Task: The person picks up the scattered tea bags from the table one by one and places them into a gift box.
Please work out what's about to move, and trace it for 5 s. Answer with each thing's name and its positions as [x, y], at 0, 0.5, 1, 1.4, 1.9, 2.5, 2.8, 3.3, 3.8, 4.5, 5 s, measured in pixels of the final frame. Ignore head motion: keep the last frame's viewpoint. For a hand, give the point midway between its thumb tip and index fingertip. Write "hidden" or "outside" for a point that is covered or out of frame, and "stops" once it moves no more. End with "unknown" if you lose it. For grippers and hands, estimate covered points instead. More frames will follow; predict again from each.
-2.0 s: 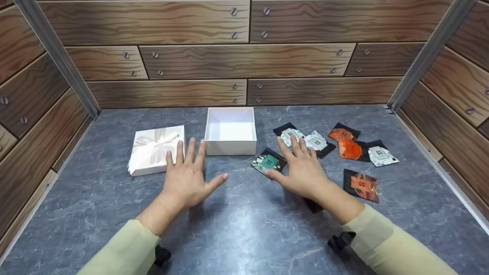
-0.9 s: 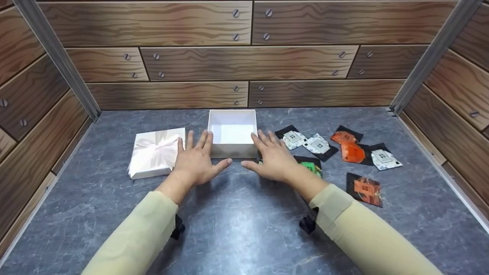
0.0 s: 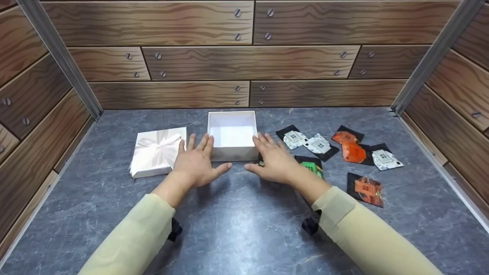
white open gift box: [232, 136] [232, 144] [233, 153] [236, 162] [238, 167] stops
right hand: [257, 154] [257, 164] [260, 176] [264, 187] [267, 194] [270, 188] [282, 178] [324, 160] [366, 174] [367, 185] [366, 182]

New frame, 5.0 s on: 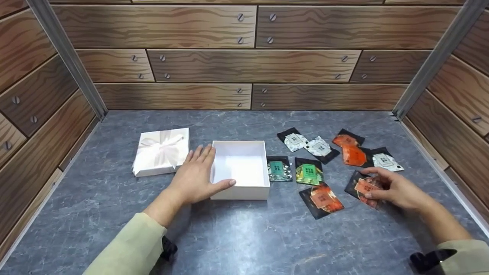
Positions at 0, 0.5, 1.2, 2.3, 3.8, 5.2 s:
reddish-brown and black tea bag: [364, 189] [364, 190] [335, 168] [233, 155] [225, 164] [228, 168]
right hand: [366, 185] [369, 184] [346, 161] [244, 156] [238, 164] [379, 139]

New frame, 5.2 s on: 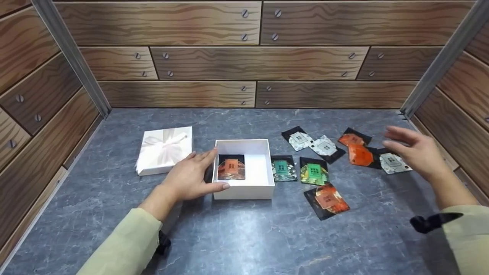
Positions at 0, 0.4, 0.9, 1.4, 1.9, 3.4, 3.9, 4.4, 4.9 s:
white and black tea bag: [392, 160] [392, 160] [392, 160] [390, 160] [392, 159] [399, 161] [396, 141] [341, 127] [272, 140]
right hand: [386, 139] [400, 151] [396, 156] [395, 155] [396, 156] [408, 158] [406, 140] [355, 127] [287, 140]

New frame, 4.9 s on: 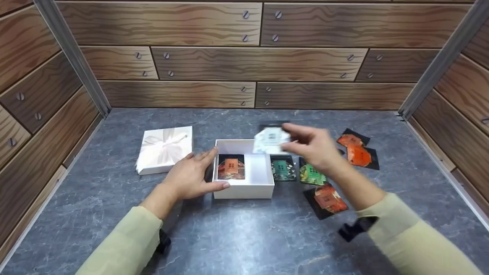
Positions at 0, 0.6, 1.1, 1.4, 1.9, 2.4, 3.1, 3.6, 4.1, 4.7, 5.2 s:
white and black tea bag: [273, 140] [239, 153] [230, 160] [230, 162] [230, 164] stops
right hand: [287, 140] [251, 153] [242, 159] [239, 161] [240, 166] [243, 163] [295, 128] [372, 129] [377, 142] [369, 149] [366, 152]

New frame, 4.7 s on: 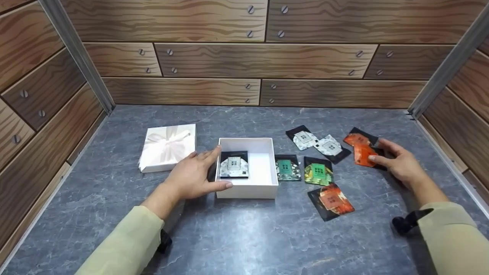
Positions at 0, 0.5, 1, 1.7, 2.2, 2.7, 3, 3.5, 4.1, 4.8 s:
bright orange and black tea bag: [369, 157] [369, 157] [369, 160] [368, 161] [374, 159] [360, 153] [349, 147] [315, 140] [263, 147] [238, 159]
right hand: [377, 149] [373, 152] [374, 153] [377, 155] [385, 153] [374, 149] [362, 144] [329, 139] [277, 146] [250, 155]

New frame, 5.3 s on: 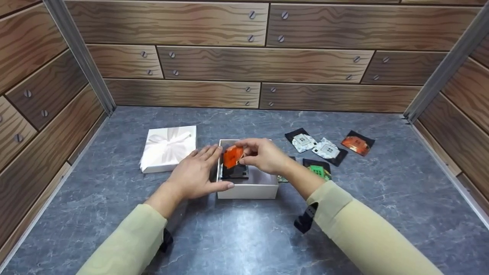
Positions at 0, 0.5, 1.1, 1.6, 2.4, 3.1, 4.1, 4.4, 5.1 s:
right hand: [245, 157] [243, 159] [246, 159] [247, 159] [311, 135] [363, 143] [370, 144] [369, 144] [367, 147]

